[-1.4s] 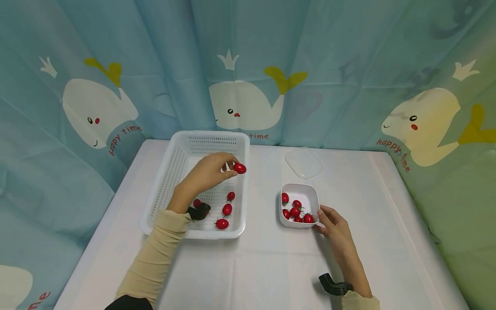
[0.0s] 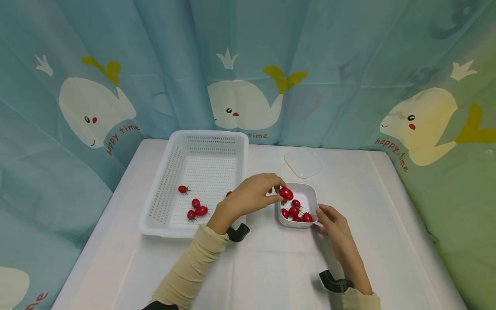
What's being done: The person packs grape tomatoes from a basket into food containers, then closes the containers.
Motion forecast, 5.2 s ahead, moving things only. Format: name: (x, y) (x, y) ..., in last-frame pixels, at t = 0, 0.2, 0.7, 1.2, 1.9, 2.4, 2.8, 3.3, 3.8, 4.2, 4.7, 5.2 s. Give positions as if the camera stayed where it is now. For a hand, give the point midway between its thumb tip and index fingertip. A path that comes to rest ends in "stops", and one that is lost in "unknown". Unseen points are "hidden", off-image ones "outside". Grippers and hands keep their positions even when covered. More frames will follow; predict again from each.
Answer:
red grape tomato: (287, 194) (290, 198) (299, 205) (303, 206) (303, 212) stops
left hand: (284, 196) (288, 200) (296, 206) (300, 208) (300, 214) (298, 215) (299, 216) (299, 211) (305, 209) (306, 210) (289, 210) (271, 213)

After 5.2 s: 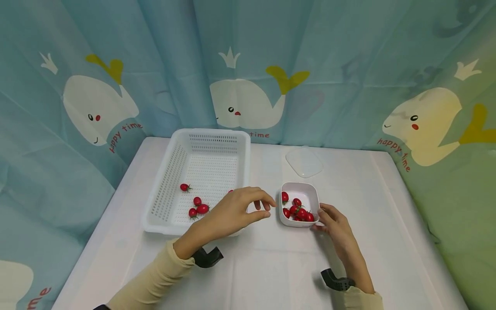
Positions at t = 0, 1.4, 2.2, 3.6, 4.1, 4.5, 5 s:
red grape tomato: (203, 208) (203, 208) (204, 209) (214, 199) (222, 179) (230, 173) (246, 175)
left hand: (272, 212) (215, 197) (205, 209) (217, 199) (224, 177) (230, 172) (245, 173)

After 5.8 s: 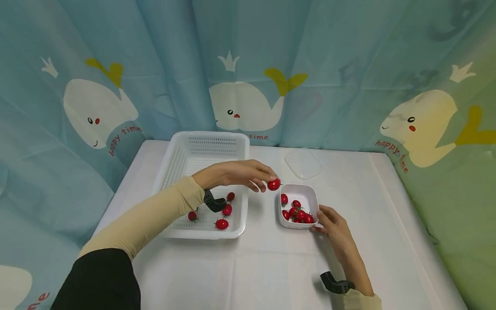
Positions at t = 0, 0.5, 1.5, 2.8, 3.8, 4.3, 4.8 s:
red grape tomato: (274, 184) (290, 200) (296, 209) (293, 212) stops
left hand: (276, 182) (294, 198) (301, 207) (293, 199) (256, 185) (236, 182) (232, 189)

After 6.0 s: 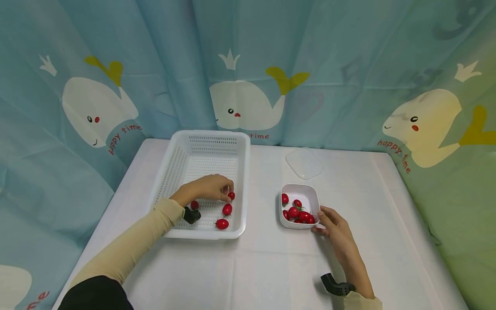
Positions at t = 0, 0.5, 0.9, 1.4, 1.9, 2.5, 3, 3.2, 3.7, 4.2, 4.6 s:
red grape tomato: (231, 195) (233, 192) (234, 188) (238, 185) (244, 183) (259, 185) (275, 192) (280, 194) (291, 197) (296, 199) (295, 202)
left hand: (230, 200) (232, 197) (234, 193) (239, 190) (243, 188) (259, 189) (274, 196) (280, 197) (290, 199) (295, 202) (295, 206)

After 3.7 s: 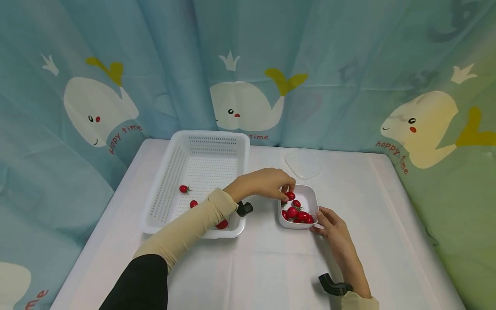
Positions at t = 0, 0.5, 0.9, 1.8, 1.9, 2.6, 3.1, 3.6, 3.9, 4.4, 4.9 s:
left hand: (289, 199) (294, 202) (294, 206) (294, 205) (294, 205) (296, 198) (289, 191) (263, 185) (247, 185) (224, 191) (204, 198)

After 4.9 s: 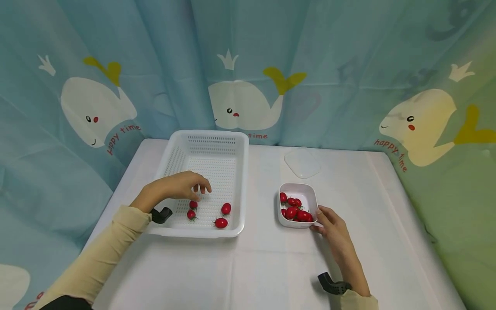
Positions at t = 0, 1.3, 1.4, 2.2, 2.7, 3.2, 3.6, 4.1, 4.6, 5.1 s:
red grape tomato: (193, 204) (196, 202) (196, 201) (207, 191) (217, 190) (234, 189) (246, 187) (265, 188) (284, 195) (292, 204)
left hand: (203, 197) (194, 204) (195, 204) (206, 195) (214, 195) (233, 192) (246, 191) (265, 190) (284, 197) (292, 206)

